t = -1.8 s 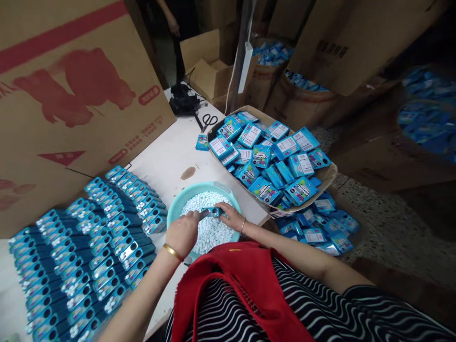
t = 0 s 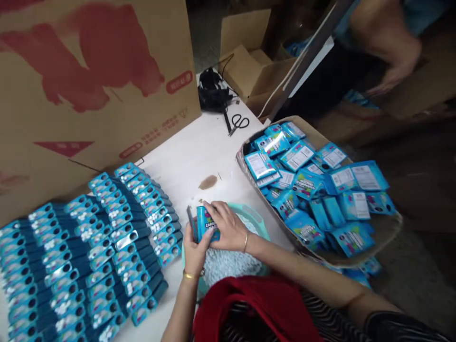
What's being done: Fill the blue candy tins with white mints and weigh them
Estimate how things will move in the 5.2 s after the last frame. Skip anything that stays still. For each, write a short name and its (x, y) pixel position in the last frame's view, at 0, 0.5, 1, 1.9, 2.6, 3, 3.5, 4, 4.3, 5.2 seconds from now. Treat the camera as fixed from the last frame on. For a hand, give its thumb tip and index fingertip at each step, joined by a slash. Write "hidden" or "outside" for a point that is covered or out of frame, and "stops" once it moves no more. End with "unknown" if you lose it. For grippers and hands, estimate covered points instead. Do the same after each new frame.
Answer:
metal scoop: (192, 223) (187, 290) (184, 288) (216, 255) (222, 249) (230, 245) (244, 238) (250, 244) (220, 218) (246, 251)
blue candy tin: (207, 223) (285, 263) (270, 264) (285, 275) (310, 289) (308, 279) (292, 253) (275, 251) (282, 246) (271, 251)
teal basin of white mints: (228, 252) (228, 252) (226, 255) (232, 239) stops
left hand: (208, 232)/(199, 221) (208, 288)/(202, 292) (211, 293)/(200, 295) (209, 270)/(208, 264) (219, 256)/(221, 254) (237, 236)/(241, 231) (238, 252)/(237, 242) (242, 253)/(245, 248) (213, 233)/(219, 224) (236, 263)/(242, 254)
right hand: (208, 240)/(206, 200) (276, 244)/(271, 235) (267, 236)/(263, 233) (280, 247)/(275, 245) (294, 272)/(285, 256) (290, 268)/(285, 250) (269, 247)/(268, 233) (263, 246)/(258, 234) (269, 244)/(268, 232) (264, 243)/(256, 233)

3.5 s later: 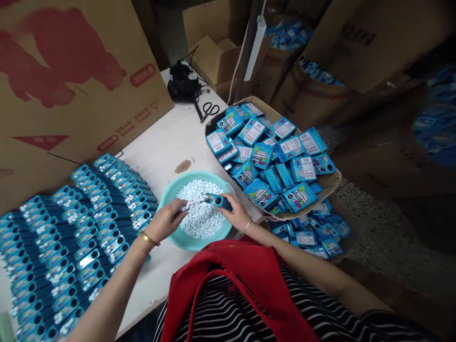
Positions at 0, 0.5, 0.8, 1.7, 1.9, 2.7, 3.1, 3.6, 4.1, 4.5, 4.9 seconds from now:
metal scoop: (195, 202) (199, 205) (187, 194) (198, 212) (201, 207) (198, 216) (197, 220) (195, 205) (193, 194) (194, 201) (197, 211)
blue candy tin: (218, 201) (210, 204) (216, 200) (208, 203) (207, 206) (215, 193) (212, 196) (210, 205) (214, 194) (214, 191) (210, 197)
left hand: (188, 212)/(191, 207) (190, 211)/(196, 210) (180, 206)/(188, 200) (188, 221)/(195, 215) (191, 219)/(200, 207) (202, 222)/(210, 214) (195, 225)/(199, 216) (195, 214)/(202, 204) (186, 204)/(191, 197) (202, 223)/(211, 215) (190, 221)/(195, 212)
right hand: (219, 208)/(218, 197) (217, 210)/(212, 200) (219, 206)/(219, 197) (219, 208)/(209, 199) (217, 211)/(207, 202) (217, 199)/(218, 190) (217, 201)/(215, 193) (215, 209)/(205, 201) (215, 199)/(215, 191) (215, 197)/(216, 188) (216, 203)/(212, 195)

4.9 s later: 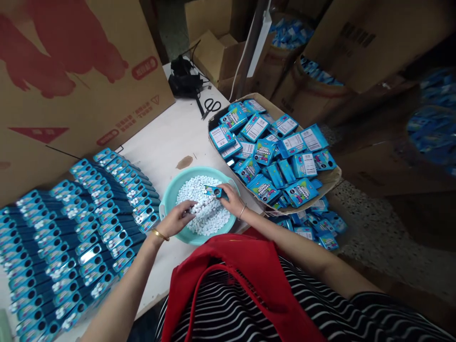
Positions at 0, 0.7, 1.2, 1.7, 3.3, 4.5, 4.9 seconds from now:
metal scoop: (200, 205) (192, 186) (210, 214) (200, 202) (197, 219) hidden (204, 212)
blue candy tin: (214, 192) (214, 195) (217, 187) (207, 200) hidden hidden hidden
blue candy tin: (263, 189) (263, 189) (263, 189) (263, 189) (234, 209) (230, 192) (230, 192)
left hand: (194, 215)/(198, 206) (185, 199)/(190, 189) (209, 220)/(213, 213) (193, 211)/(197, 205) (204, 233)/(202, 222) (202, 220)/(209, 211) (202, 217)/(205, 208)
right hand: (219, 197)/(215, 189) (218, 199)/(215, 191) (218, 193)/(219, 184) (217, 204)/(208, 195) (237, 196)/(236, 196) (234, 194)/(231, 186) (233, 201)/(235, 190)

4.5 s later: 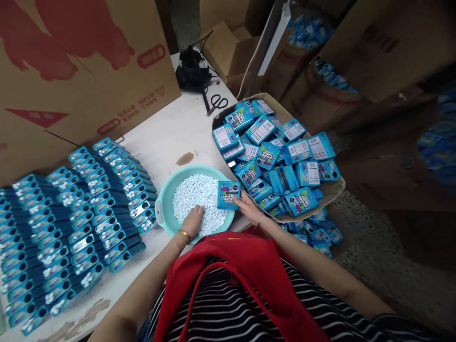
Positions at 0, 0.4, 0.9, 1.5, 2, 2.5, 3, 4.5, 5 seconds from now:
metal scoop: hidden (201, 211) (197, 207) (192, 185) (208, 211) (204, 205) (198, 188) hidden (201, 189)
blue candy tin: (229, 195) (228, 194) (211, 203) (220, 195) (225, 189) (217, 200) (216, 200) (216, 202) (222, 194)
left hand: (198, 219)/(206, 211) (198, 217)/(202, 208) (188, 216)/(195, 208) (182, 193)/(188, 189) (204, 220)/(211, 213) (194, 213)/(199, 209) (187, 197)/(196, 190) (200, 211)/(209, 204) (194, 196)/(200, 192)
right hand: (233, 197)/(230, 189) (230, 205)/(234, 193) (221, 209)/(215, 201) (225, 203)/(226, 194) (226, 201)/(232, 193) (227, 207)/(223, 198) (225, 207)/(222, 198) (222, 208)/(219, 199) (227, 202)/(229, 192)

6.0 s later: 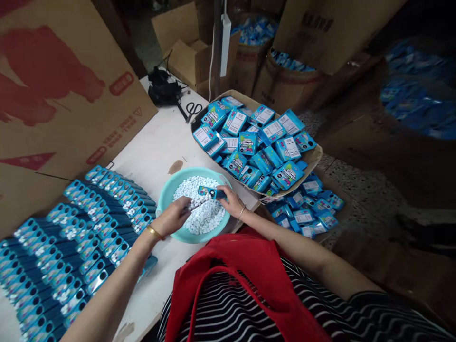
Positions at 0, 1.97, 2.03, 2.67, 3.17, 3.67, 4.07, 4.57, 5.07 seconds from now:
metal scoop: (197, 201) hidden hidden (183, 193) (186, 198) (191, 205) (199, 204) (193, 192) (206, 212)
pair of blue candy tins: hidden (265, 151) (264, 154) (236, 217) (236, 210) (217, 202) (207, 208) (221, 199) (225, 202)
right hand: (220, 198)/(216, 191) (263, 160)/(268, 148) (262, 164)/(268, 151) (239, 209)/(225, 206) (234, 207)/(228, 199) (213, 215)/(214, 190) (204, 217)/(203, 195) (212, 213)/(220, 187) (216, 217)/(223, 190)

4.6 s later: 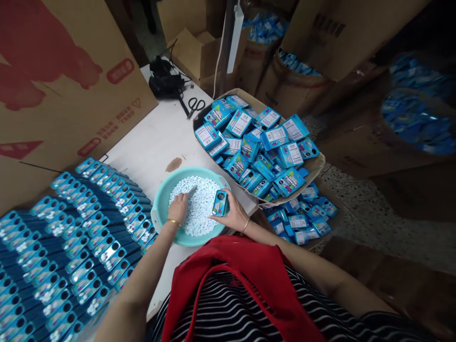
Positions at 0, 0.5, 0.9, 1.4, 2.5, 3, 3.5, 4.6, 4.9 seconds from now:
metal scoop: (191, 193) (203, 214) (194, 210) (191, 196) (196, 208) (192, 195) hidden hidden (193, 199)
pair of blue candy tins: (221, 203) (224, 206) (209, 207) (212, 207) (210, 207) (210, 206) (222, 205) (204, 208) (205, 204)
left hand: (185, 203)/(191, 198) (204, 218)/(205, 212) (187, 218)/(190, 212) (182, 205)/(188, 200) (187, 217)/(190, 212) (184, 204)/(189, 200) (199, 217)/(206, 209) (191, 212)/(197, 203) (192, 212)/(189, 209)
right hand: (210, 218)/(220, 191) (215, 222)/(224, 193) (205, 220)/(209, 195) (205, 219)/(211, 193) (204, 219)/(209, 194) (203, 218)/(209, 193) (212, 218)/(222, 192) (200, 220)/(202, 196) (198, 219)/(206, 193)

